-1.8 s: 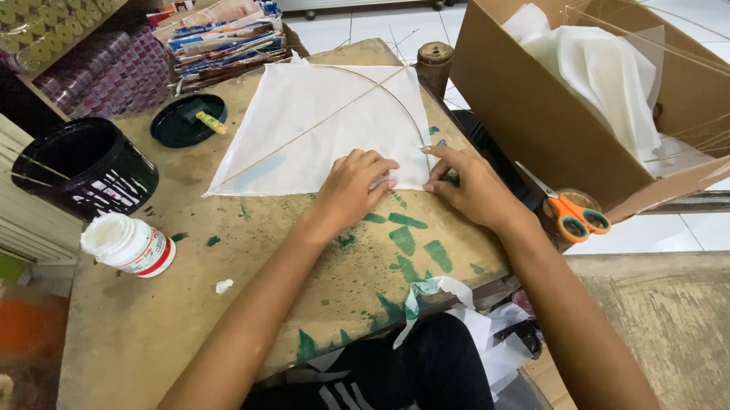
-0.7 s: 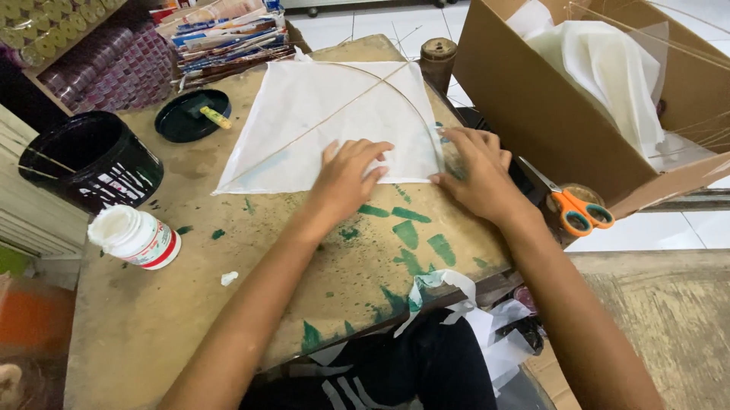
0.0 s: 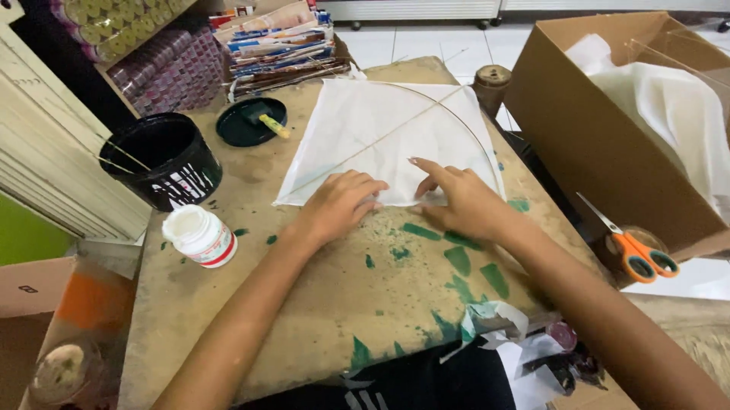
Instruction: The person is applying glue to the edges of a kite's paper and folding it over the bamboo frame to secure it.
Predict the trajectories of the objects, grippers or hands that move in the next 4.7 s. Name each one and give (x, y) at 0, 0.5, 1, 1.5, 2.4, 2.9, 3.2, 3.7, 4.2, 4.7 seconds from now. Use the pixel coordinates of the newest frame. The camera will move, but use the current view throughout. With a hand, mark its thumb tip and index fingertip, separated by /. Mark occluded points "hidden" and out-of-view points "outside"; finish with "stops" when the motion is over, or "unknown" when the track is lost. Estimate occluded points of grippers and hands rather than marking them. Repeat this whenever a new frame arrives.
white paper kite with bamboo frame: (394, 140) (391, 136) (391, 138) (397, 140) (398, 140) (397, 140) (395, 140) (400, 140) (398, 140) (411, 143)
left hand: (378, 206)/(385, 191) (376, 197)/(383, 188) (373, 195)/(382, 182) (350, 209)/(356, 187) (355, 206)/(360, 189) (351, 202)/(358, 187) (347, 200)/(356, 185) (381, 198)/(366, 172) (341, 197)/(348, 172) (341, 208)/(347, 191)
right hand: (420, 211)/(411, 163) (418, 204)/(411, 159) (420, 195)/(414, 160) (432, 196)/(425, 157) (407, 198)/(404, 165) (410, 196)/(411, 158) (415, 191)/(414, 156) (416, 198)/(419, 154) (414, 204)/(408, 172) (465, 192)/(449, 167)

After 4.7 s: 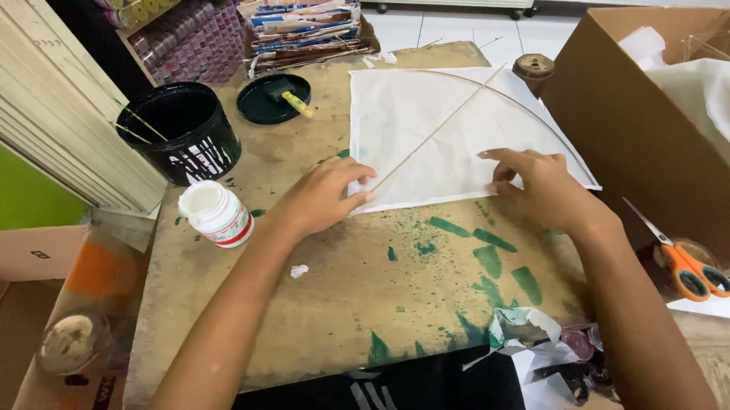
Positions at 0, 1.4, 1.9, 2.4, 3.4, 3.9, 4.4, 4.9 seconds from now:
white paper kite with bamboo frame: (447, 132) (448, 132) (446, 132) (448, 132) (420, 135) (414, 144) (412, 146) (428, 158)
left hand: (366, 197)/(373, 179) (371, 202)/(375, 168) (363, 198)/(374, 166) (379, 203)/(383, 161) (379, 199)/(372, 167) (374, 195)/(356, 164) (373, 199)/(359, 164) (359, 198)/(354, 158)
right hand: (502, 190)/(485, 160) (405, 202)/(406, 164) (403, 200)/(407, 165) (404, 201)/(406, 166) (452, 203)/(432, 159) (450, 201)/(434, 153) (446, 202)/(440, 148) (448, 200)/(439, 148)

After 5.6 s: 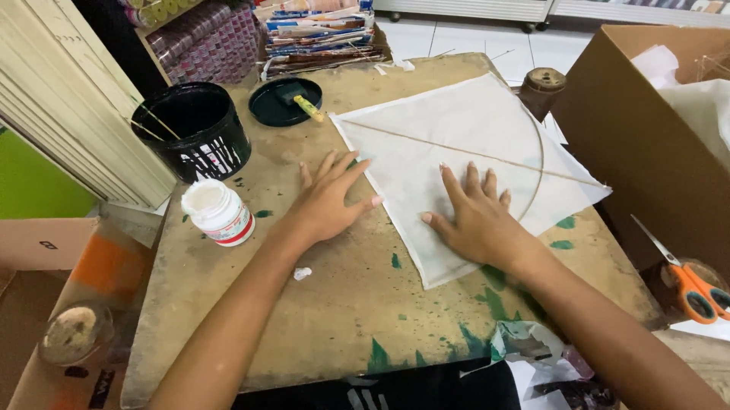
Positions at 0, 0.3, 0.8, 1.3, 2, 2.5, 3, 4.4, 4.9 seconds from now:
white paper kite with bamboo frame: (463, 165) (459, 163) (448, 159) (431, 151) (454, 156) (451, 170) (462, 183) (470, 185) (470, 185)
left hand: (379, 197)/(369, 162) (407, 224)/(400, 184) (383, 215)/(375, 170) (371, 189)/(360, 156) (363, 183)/(346, 150) (352, 179)/(339, 152) (340, 177)/(339, 154) (286, 134)/(291, 115) (150, 213)/(177, 175)
right hand: (425, 217)/(442, 168) (433, 199)/(441, 145) (468, 200)/(479, 152) (449, 219)/(446, 167) (434, 227)/(430, 180) (435, 255)/(409, 198) (413, 243)/(398, 182) (358, 162)/(353, 117) (241, 222)/(213, 190)

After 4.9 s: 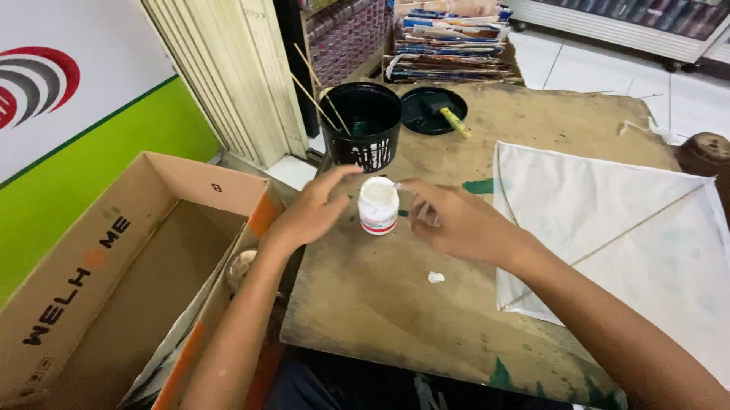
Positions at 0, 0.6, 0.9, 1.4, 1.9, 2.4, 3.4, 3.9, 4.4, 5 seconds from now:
white paper kite with bamboo frame: (622, 245) (622, 245) (622, 245) (622, 245) (622, 245) (622, 245) (637, 253) (637, 250) (600, 214) (604, 210)
white glue jar with red label: (379, 206) (411, 190) (439, 188) (440, 196) (441, 200) (444, 199) (415, 180) stops
left hand: (341, 197)/(362, 169) (411, 213)/(419, 170) (437, 205)/(454, 174) (437, 217)/(453, 182) (437, 222)/(453, 185) (441, 220)/(452, 182) (495, 207)/(481, 215) (474, 195)/(469, 206) (467, 203)/(465, 213) (478, 200)/(463, 214)
right hand: (416, 225)/(394, 191) (450, 235)/(430, 198) (468, 246)/(447, 206) (475, 248)/(448, 213) (477, 256)/(450, 216) (475, 261)/(449, 217) (497, 256)/(506, 214) (516, 272)/(531, 228) (530, 279)/(517, 229) (511, 258)/(513, 220)

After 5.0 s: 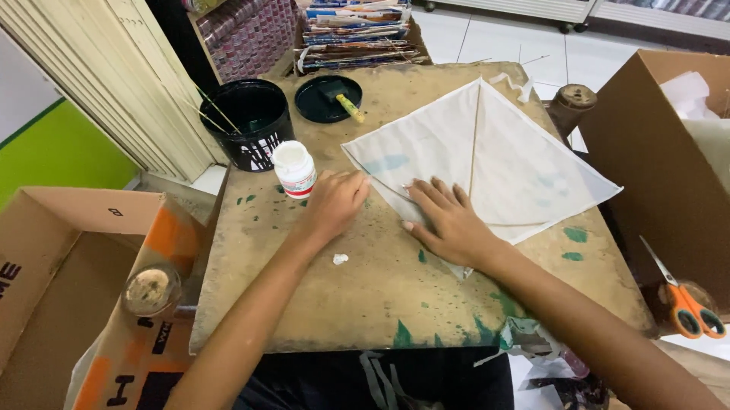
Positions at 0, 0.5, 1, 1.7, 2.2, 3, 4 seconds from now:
left hand: (369, 179)/(360, 195) (396, 175)/(389, 187) (406, 186)/(402, 193) (385, 205)/(399, 180) (387, 212)/(396, 187) (392, 205)/(401, 184) (407, 211)/(399, 192)
right hand: (405, 228)/(405, 192) (436, 235)/(424, 197) (443, 238)/(431, 205) (429, 254)/(420, 213) (425, 255)/(423, 216) (430, 238)/(420, 201) (449, 267)/(437, 226)

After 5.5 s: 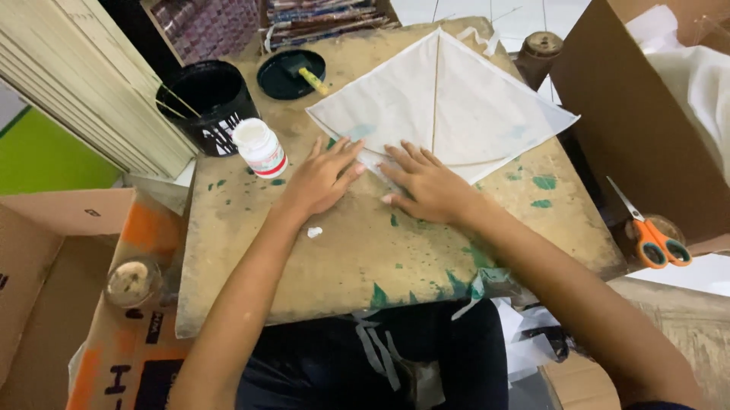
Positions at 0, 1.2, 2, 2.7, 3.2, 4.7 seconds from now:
white glue jar with red label: (260, 148) (260, 148) (260, 148) (260, 148) (260, 148) (282, 161)
left hand: (365, 165)/(365, 142) (376, 165)/(367, 141) (385, 171)/(366, 141) (371, 156)/(364, 131) (277, 148)/(276, 124) (282, 186)/(280, 146)
right hand: (382, 201)/(377, 165) (427, 234)/(424, 198) (420, 260)/(428, 214) (412, 220)/(407, 176) (317, 165)/(302, 135) (337, 162)/(314, 160)

